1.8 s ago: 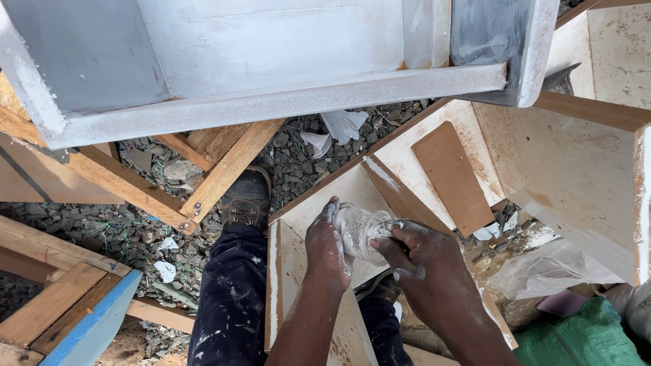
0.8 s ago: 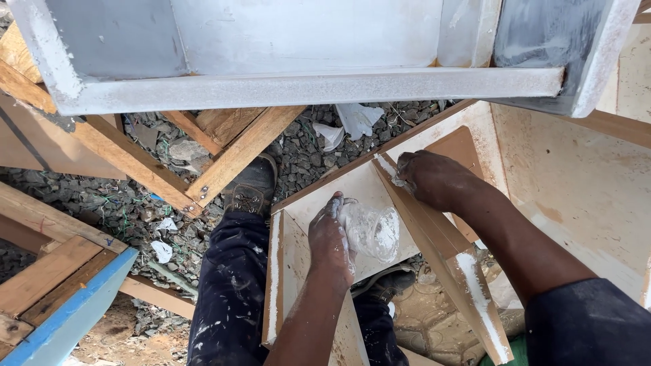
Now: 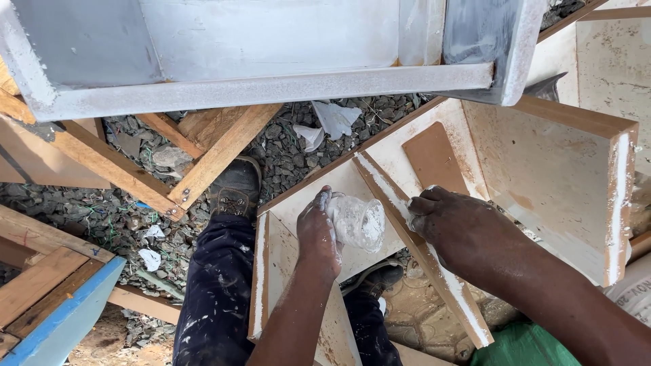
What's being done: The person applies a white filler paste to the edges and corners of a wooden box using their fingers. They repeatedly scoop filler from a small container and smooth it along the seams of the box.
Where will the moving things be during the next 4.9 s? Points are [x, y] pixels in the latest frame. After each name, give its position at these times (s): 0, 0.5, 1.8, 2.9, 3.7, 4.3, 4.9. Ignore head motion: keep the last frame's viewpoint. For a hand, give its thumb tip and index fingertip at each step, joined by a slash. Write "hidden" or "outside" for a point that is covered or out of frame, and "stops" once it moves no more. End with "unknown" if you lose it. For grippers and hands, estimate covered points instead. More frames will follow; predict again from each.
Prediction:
small clear plastic cup of white filler: [356, 222] [366, 229] outside outside outside [499, 306] [494, 304]
left hand: [333, 192]/[327, 197] [335, 195]/[346, 200] [452, 331]/[431, 313] outside [555, 351]/[539, 346] [528, 291]/[515, 286] [521, 290]/[508, 283]
right hand: [435, 233]/[418, 229] [454, 240]/[424, 228] outside outside outside [443, 306]/[438, 302] [444, 307]/[442, 298]

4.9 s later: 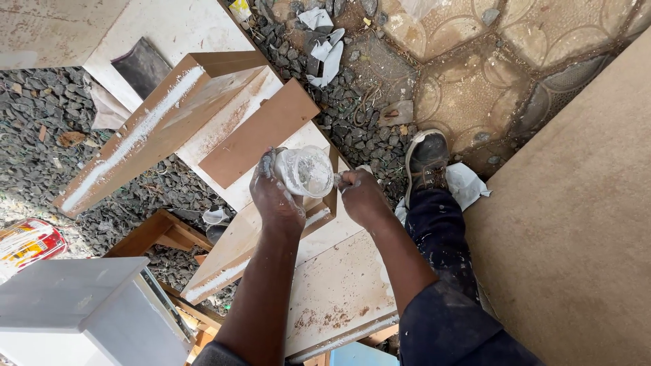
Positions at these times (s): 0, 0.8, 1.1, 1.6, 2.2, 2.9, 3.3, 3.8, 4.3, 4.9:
small clear plastic cup of white filler: [304, 171] [303, 169] [301, 169] [304, 170] [309, 167] [306, 148] [308, 142] [312, 147] [314, 146] [317, 161]
left hand: [270, 153]/[279, 151] [268, 156]/[272, 151] [271, 158]/[278, 153] [280, 157]/[284, 155] [285, 154]/[287, 155] [281, 136]/[288, 138] [287, 132]/[292, 134] [289, 138]/[297, 141] [290, 134]/[299, 137] [306, 134]/[316, 135]
right hand: [344, 191]/[332, 194] [328, 215]/[338, 231] [349, 188]/[346, 187] [345, 167]/[342, 168] [341, 170]/[335, 175] [353, 164]/[351, 163] [343, 153]/[338, 157] [344, 165]/[336, 162] [354, 176]/[348, 170] [329, 145]/[335, 144]

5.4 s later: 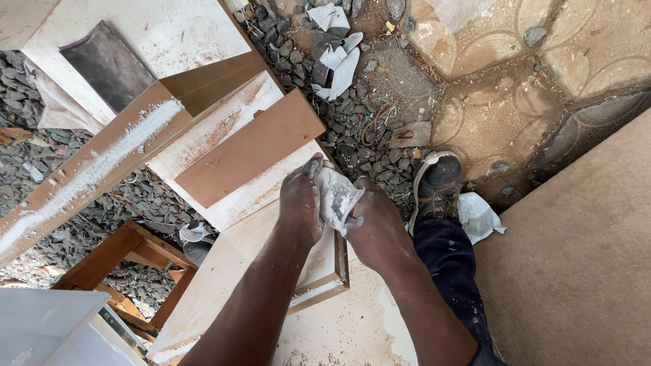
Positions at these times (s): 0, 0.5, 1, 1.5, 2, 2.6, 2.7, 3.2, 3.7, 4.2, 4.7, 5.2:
small clear plastic cup of white filler: [336, 198] [326, 187] [313, 190] [314, 191] [313, 184] [308, 185] [309, 187] [312, 188] [308, 186] [309, 200] [222, 290] outside
left hand: [321, 167]/[327, 169] [300, 155]/[309, 161] [284, 163]/[292, 162] [287, 165]/[293, 164] [283, 160]/[289, 158] [283, 159]/[285, 162] [284, 161]/[292, 163] [279, 165]/[289, 160] [281, 168]/[290, 164] [288, 173]/[302, 169] [189, 251]/[193, 251] [38, 362]/[61, 359]
right hand: [347, 216]/[352, 191] [368, 172]/[389, 167] [353, 178]/[350, 180] [347, 177]/[344, 177] [348, 191]/[346, 189] [354, 233]/[346, 232] [358, 224]/[350, 222] [354, 213]/[350, 198] [359, 209]/[354, 193] [350, 241]/[369, 250] [236, 321]/[241, 299] outside

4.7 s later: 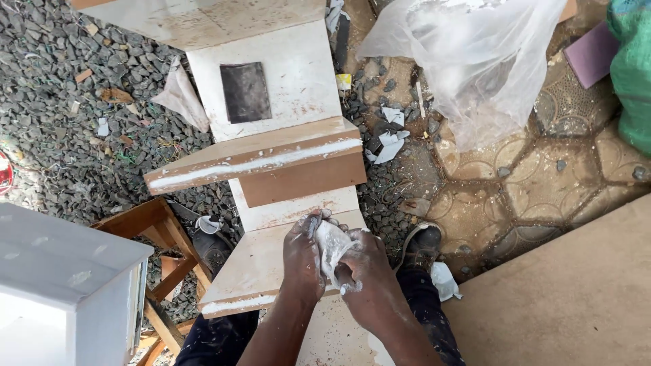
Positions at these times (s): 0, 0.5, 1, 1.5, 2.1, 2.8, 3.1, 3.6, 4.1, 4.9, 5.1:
small clear plastic cup of white filler: [334, 249] [218, 299] [252, 259] [372, 225] [353, 124] [374, 76] [361, 57] [363, 65] [361, 67] [367, 77] [372, 92]
left hand: [319, 218]/[324, 219] [198, 255]/[214, 259] [226, 224]/[240, 236] [349, 182]/[353, 192] [328, 68]/[338, 84] [363, 67]/[359, 66] [365, 58]/[351, 73] [366, 63]/[342, 74] [361, 66]/[339, 73] [346, 67]/[341, 77] [344, 71]/[341, 82]
right hand: [336, 271]/[335, 261] [223, 297]/[225, 298] [224, 281]/[269, 255] [424, 210]/[424, 222] [400, 143]/[396, 149] [380, 136]/[375, 139] [374, 133]/[369, 136] [376, 139]/[369, 145] [389, 153]/[377, 154] [374, 157]/[366, 141] [413, 116]/[404, 125]

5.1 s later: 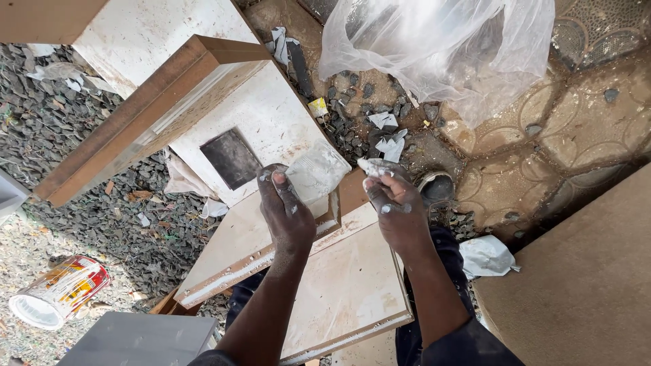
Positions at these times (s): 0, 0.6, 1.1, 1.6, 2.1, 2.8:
small clear plastic cup of white filler: [316, 172] [324, 201] [312, 208] [320, 203] [324, 211] [322, 209]
left hand: [278, 173]/[284, 173] [271, 175]/[306, 184] [266, 170]/[312, 180] [278, 173]/[315, 186] [280, 170]/[313, 189] [277, 177]/[298, 201]
right hand: [368, 176]/[367, 179] [335, 196]/[343, 203] [318, 211]/[330, 203] [323, 218]/[318, 216] [331, 217]/[324, 224] [330, 210]/[342, 202]

